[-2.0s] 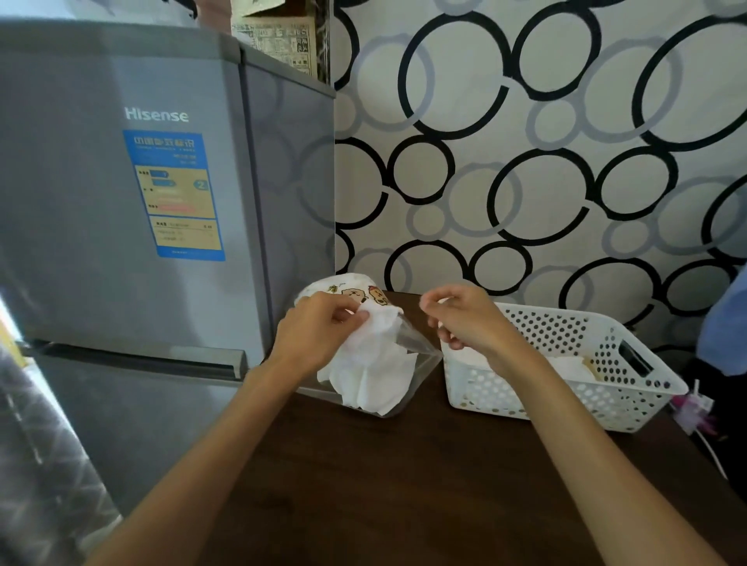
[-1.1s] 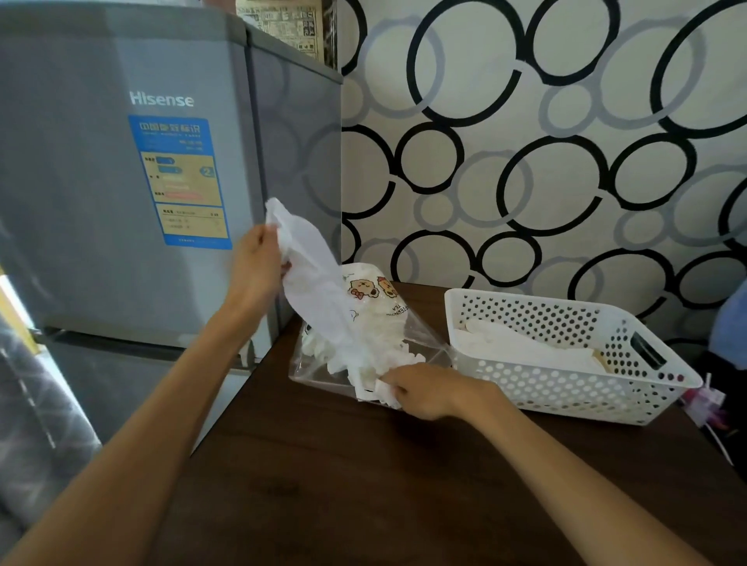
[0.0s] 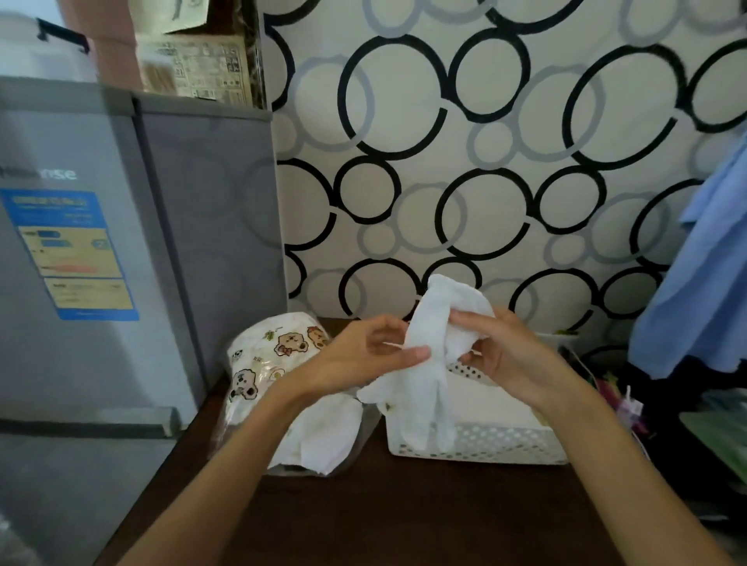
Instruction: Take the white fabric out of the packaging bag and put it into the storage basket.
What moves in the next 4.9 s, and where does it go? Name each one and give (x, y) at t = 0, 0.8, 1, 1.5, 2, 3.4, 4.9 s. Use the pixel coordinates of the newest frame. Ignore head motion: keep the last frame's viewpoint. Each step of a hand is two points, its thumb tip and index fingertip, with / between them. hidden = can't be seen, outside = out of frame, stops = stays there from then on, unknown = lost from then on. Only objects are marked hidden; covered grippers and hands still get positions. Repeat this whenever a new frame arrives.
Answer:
white fabric glove: (426, 362) (491, 326) (453, 309) (457, 387) (461, 395) (436, 407) (436, 407)
white fabric glove: hidden hidden hidden hidden hidden (303, 431) (328, 410)
left hand: (427, 343)/(420, 342) (433, 277)/(436, 295) (388, 257)/(398, 275) (451, 344)/(442, 339) (446, 350)/(446, 335) (278, 421)/(287, 378) (291, 382)/(315, 346)
right hand: (444, 315)/(433, 304) (531, 285)/(533, 265) (503, 274)/(514, 254) (517, 376)/(493, 373) (526, 421)/(509, 380) (327, 450)/(336, 438) (367, 348)/(349, 351)

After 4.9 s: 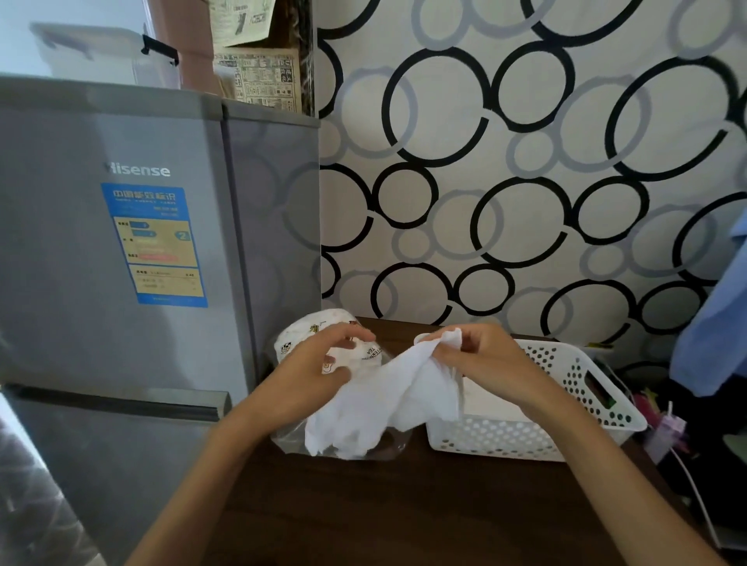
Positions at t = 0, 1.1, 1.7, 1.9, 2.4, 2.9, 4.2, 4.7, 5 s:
white fabric glove: (391, 397) (514, 347) (492, 347) (502, 385) (505, 391) (497, 395) (477, 385) stops
white fabric glove: hidden hidden hidden hidden hidden hidden (352, 407) (362, 378) (373, 377)
left hand: (352, 369)/(377, 337) (473, 316)/(474, 342) (453, 301)/(454, 308) (478, 347)/(470, 347) (496, 357)/(488, 338) (481, 404)/(479, 362) (360, 387)/(361, 371) (346, 375)/(370, 351) (385, 366)/(380, 345)
right hand: (428, 341)/(412, 342) (555, 294)/(544, 295) (537, 317)/(526, 328) (551, 356)/(547, 362) (557, 375)/(557, 350) (523, 424)/(518, 388) (355, 380)/(367, 379) (396, 339)/(386, 346) (399, 323)/(386, 344)

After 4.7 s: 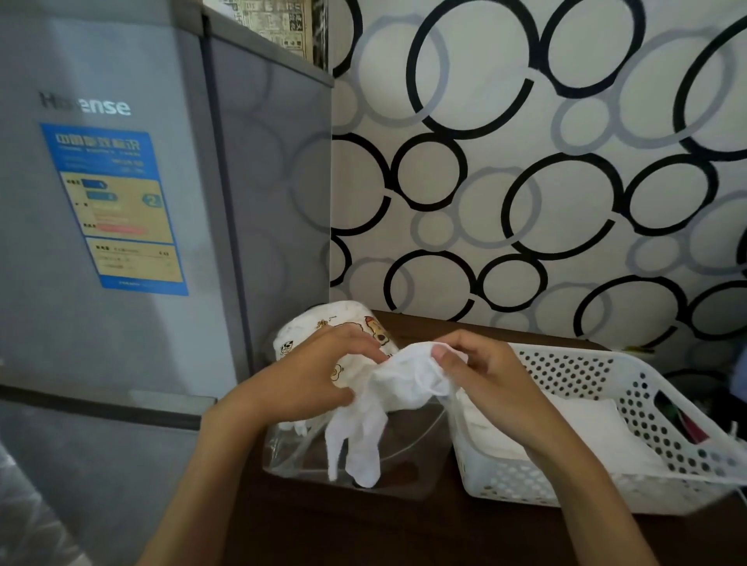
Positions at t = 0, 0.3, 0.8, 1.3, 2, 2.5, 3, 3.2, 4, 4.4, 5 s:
white fabric glove: (385, 397) (400, 396) (426, 391) (557, 374) (659, 340) (561, 417) (576, 419) (587, 421) (559, 428) (553, 439) (553, 439)
left hand: (362, 391)/(395, 361) (417, 385)/(410, 354) (423, 321)/(419, 329) (474, 351)/(483, 357) (504, 285)/(495, 286) (512, 361)/(511, 361) (550, 370)/(522, 344) (530, 358)/(522, 342) (502, 433)/(491, 436) (396, 400)/(385, 363) (346, 305)/(344, 309)
right hand: (432, 347)/(417, 356) (436, 327)/(417, 353) (435, 359)/(428, 327) (598, 321)/(578, 333) (672, 287)/(642, 297) (615, 367)/(601, 373) (644, 375)/(639, 383) (632, 371)/(649, 365) (583, 453)/(573, 419) (523, 384)/(511, 361) (385, 400)/(372, 383)

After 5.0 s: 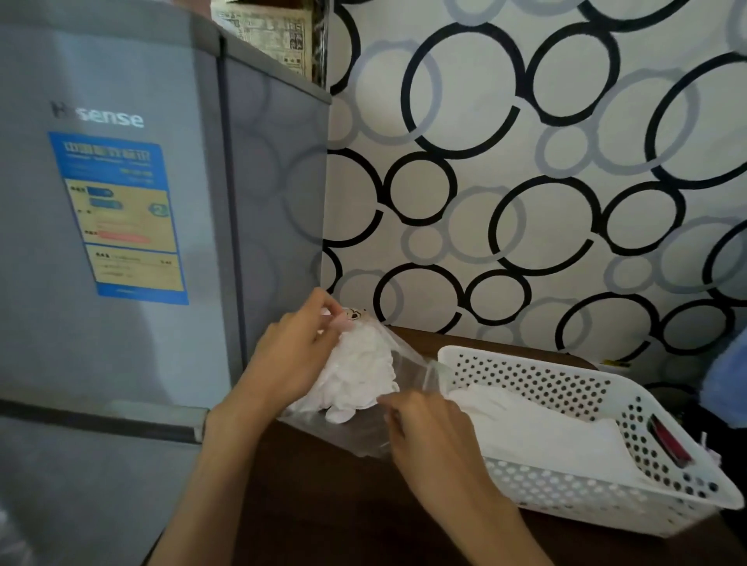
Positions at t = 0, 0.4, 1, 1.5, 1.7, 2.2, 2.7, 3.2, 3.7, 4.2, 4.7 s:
white fabric glove: hidden hidden (351, 411) (367, 418) (368, 418) (365, 412) (368, 405) (419, 395) (498, 416) (538, 414) (550, 418)
left hand: (348, 316)/(345, 320) (347, 310)/(347, 314) (352, 331)/(351, 331) (370, 425)/(383, 372) (385, 402)/(392, 365) (372, 375)/(384, 367) (365, 412)/(374, 366) (382, 409)/(387, 369) (460, 370)/(463, 386) (535, 420)/(533, 379) (536, 363)/(538, 381)
right hand: (384, 410)/(370, 393) (354, 390)/(360, 355) (357, 423)/(348, 405) (376, 404)/(383, 401) (383, 402)/(394, 402) (389, 411)/(405, 389) (387, 373)/(382, 370) (448, 299)/(439, 302) (531, 323)/(514, 328) (545, 387)/(538, 333) (601, 321)/(571, 323)

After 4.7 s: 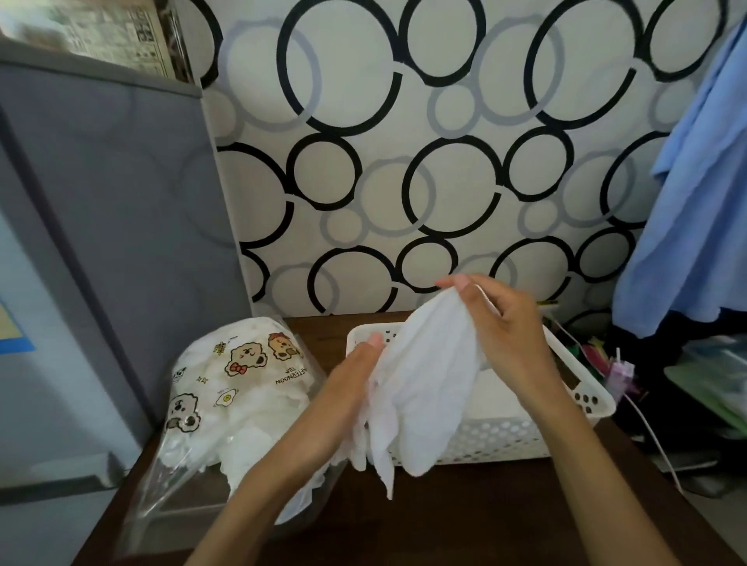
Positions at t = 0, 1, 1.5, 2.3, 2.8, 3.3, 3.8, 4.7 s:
white fabric glove: (423, 379) (456, 336) (425, 310) (466, 389) (463, 388) (451, 390) (451, 392) (396, 411)
left hand: (395, 330)/(410, 345) (377, 291)/(400, 294) (322, 242)/(328, 258) (424, 395)/(417, 380) (433, 375)/(416, 372) (386, 404)/(389, 388) (412, 423)/(406, 371) (252, 399)/(275, 366)
right hand: (460, 274)/(434, 282) (523, 274)/(508, 288) (486, 269)/(463, 270) (516, 372)/(509, 341) (517, 368)/(507, 333) (495, 402)/(483, 366) (494, 414)/(478, 369) (281, 423)/(282, 413)

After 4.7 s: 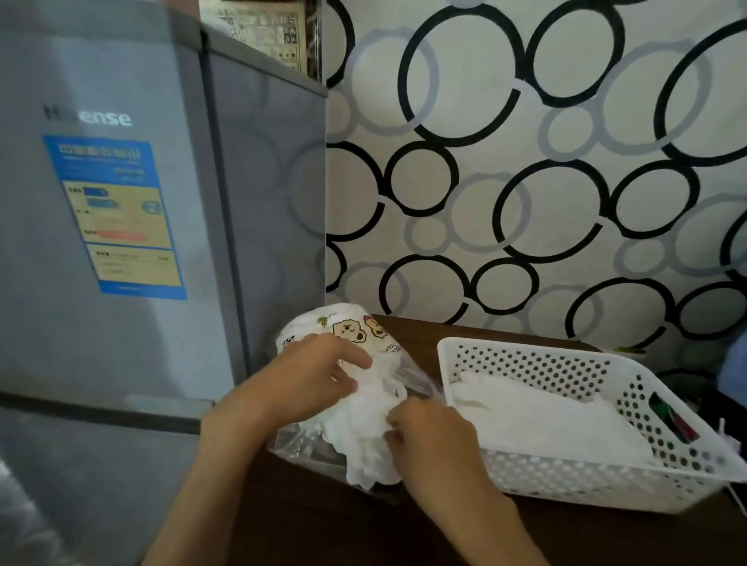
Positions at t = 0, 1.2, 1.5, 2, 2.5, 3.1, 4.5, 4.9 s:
white fabric glove: (364, 414) (376, 398) (368, 405) (365, 358) (363, 375) (412, 389) (572, 330) (548, 320)
left hand: (358, 384)/(380, 357) (389, 423)/(385, 383) (386, 377)/(376, 379) (363, 304)/(369, 318) (340, 281)/(356, 287) (339, 278)/(336, 277) (505, 291)/(506, 303) (475, 246)/(472, 255)
right hand: (384, 413)/(380, 404) (406, 381)/(407, 375) (403, 381)/(403, 368) (372, 447)/(341, 402) (380, 379)/(426, 325) (445, 381)/(432, 366) (708, 266)/(685, 272) (656, 272)/(638, 278)

